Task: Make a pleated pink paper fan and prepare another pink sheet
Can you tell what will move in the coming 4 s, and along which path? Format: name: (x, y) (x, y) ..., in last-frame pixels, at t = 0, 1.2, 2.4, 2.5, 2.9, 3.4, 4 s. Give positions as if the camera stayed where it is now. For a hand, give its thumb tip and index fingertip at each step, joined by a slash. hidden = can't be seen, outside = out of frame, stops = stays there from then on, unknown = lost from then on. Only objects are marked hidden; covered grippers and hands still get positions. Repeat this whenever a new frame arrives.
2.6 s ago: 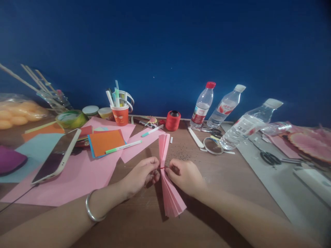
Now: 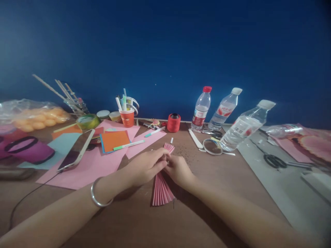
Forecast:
pleated pink paper fan: (161, 174) (165, 167) (166, 177) (167, 177) (168, 178) (165, 179) (165, 176)
white utility knife: (196, 139) (196, 139) (190, 134) (191, 135) (195, 148) (184, 176) (182, 170)
left hand: (164, 159)/(170, 158) (170, 165)/(169, 160) (168, 170)/(168, 174) (168, 170)/(169, 175) (168, 167)/(169, 171) (167, 164)/(167, 169) (167, 164)/(166, 169)
right hand: (163, 164)/(161, 165) (173, 156)/(170, 157) (192, 140)/(190, 134) (193, 140)/(190, 134) (204, 152)/(193, 145) (195, 174)/(182, 171) (191, 173)/(179, 169)

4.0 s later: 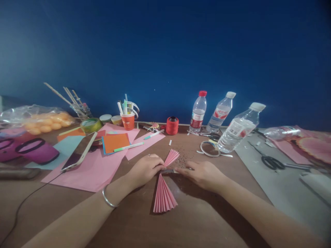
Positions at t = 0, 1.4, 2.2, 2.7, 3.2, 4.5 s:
pleated pink paper fan: (162, 176) (162, 174) (162, 170) (162, 168) (163, 168) (164, 170)
white utility knife: (179, 171) (182, 168) (181, 166) (180, 166) (180, 165) (181, 161)
right hand: (188, 174)/(177, 169) (186, 172)/(177, 167) (186, 172)/(176, 165) (186, 172)/(176, 165) (187, 172)/(177, 164) (187, 167)/(178, 160)

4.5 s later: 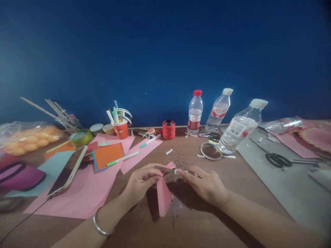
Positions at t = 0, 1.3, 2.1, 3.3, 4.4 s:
pleated pink paper fan: (163, 186) (168, 193) (164, 187) (167, 158) (159, 158)
white utility knife: (182, 172) (184, 158) (194, 164) stops
left hand: (160, 176)/(163, 178) (164, 182)/(168, 182) (160, 179)/(151, 171) (159, 174)/(159, 170) (159, 170)/(159, 167)
right hand: (189, 178)/(178, 171) (191, 161)/(185, 153) (168, 166)/(167, 169) (160, 167)/(163, 167) (158, 166)/(159, 166)

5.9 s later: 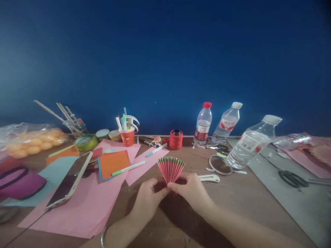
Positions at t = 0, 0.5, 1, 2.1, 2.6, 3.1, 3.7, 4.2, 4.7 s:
pleated pink paper fan: (171, 171) (171, 173) (172, 177) (170, 181) (171, 178) (171, 178) (170, 181) (170, 181) (173, 175)
left hand: (171, 188)/(172, 185) (174, 192)/(175, 188) (175, 198)/(179, 180) (171, 190)/(173, 191) (166, 183)/(167, 195) (165, 182)/(162, 196) (163, 185)/(158, 199) (164, 187)/(165, 176) (158, 177)/(161, 179)
right hand: (170, 185)/(166, 185) (174, 170)/(171, 173) (176, 170)/(174, 164) (174, 170)/(176, 173) (172, 176)/(174, 175) (176, 172)/(178, 174) (180, 173)/(180, 174) (182, 176)/(182, 175) (176, 186)/(176, 162)

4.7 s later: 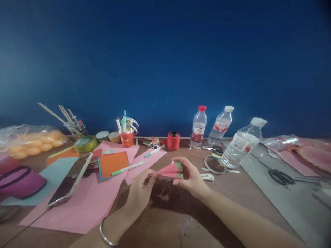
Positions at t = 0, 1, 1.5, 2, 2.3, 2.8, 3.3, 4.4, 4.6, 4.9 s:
pleated pink paper fan: (170, 172) (165, 178) (172, 194) (170, 197) stops
thin white tape roll: (215, 165) (215, 164) (209, 162) (178, 180) (170, 182) (172, 172) (170, 169) (175, 179) stops
small yellow paper slip: hidden hidden hidden hidden hidden hidden (169, 185) (149, 165) (150, 166) (153, 168)
left hand: (156, 175)/(159, 178) (163, 180)/(160, 170) (165, 191)/(168, 172) (163, 186)/(167, 174) (155, 179)/(161, 175) (150, 168)/(149, 162) (164, 180)/(165, 179) (142, 167)/(147, 171) unknown
right hand: (172, 183)/(173, 161) (217, 168)/(209, 168) (217, 167)/(213, 168) (185, 186)/(183, 187) (175, 189)/(175, 188) (178, 177)/(177, 175) (182, 169)/(180, 168) (181, 175)/(184, 174) (181, 173)/(184, 173) (180, 171)/(184, 172)

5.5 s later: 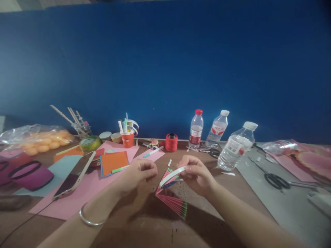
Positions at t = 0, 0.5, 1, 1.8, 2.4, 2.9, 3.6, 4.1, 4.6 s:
thin white tape roll: (173, 177) (176, 175) (174, 179) (166, 157) (166, 158) (166, 159) (151, 163) (149, 161) (161, 163)
left hand: (158, 171)/(154, 180) (168, 180)/(164, 183) (150, 167)/(151, 156) (170, 167)/(173, 170) (172, 169)/(170, 175) (171, 169)/(169, 176) (161, 165)/(157, 173) (157, 161)/(155, 169) (163, 170)/(158, 177)
right hand: (185, 169)/(185, 170) (185, 169)/(185, 168) (183, 171)/(183, 171) (177, 162)/(174, 157) (177, 163)/(177, 162) (180, 162)/(179, 164) (207, 137)/(209, 141) (201, 141)/(207, 139) (176, 167)/(169, 162)

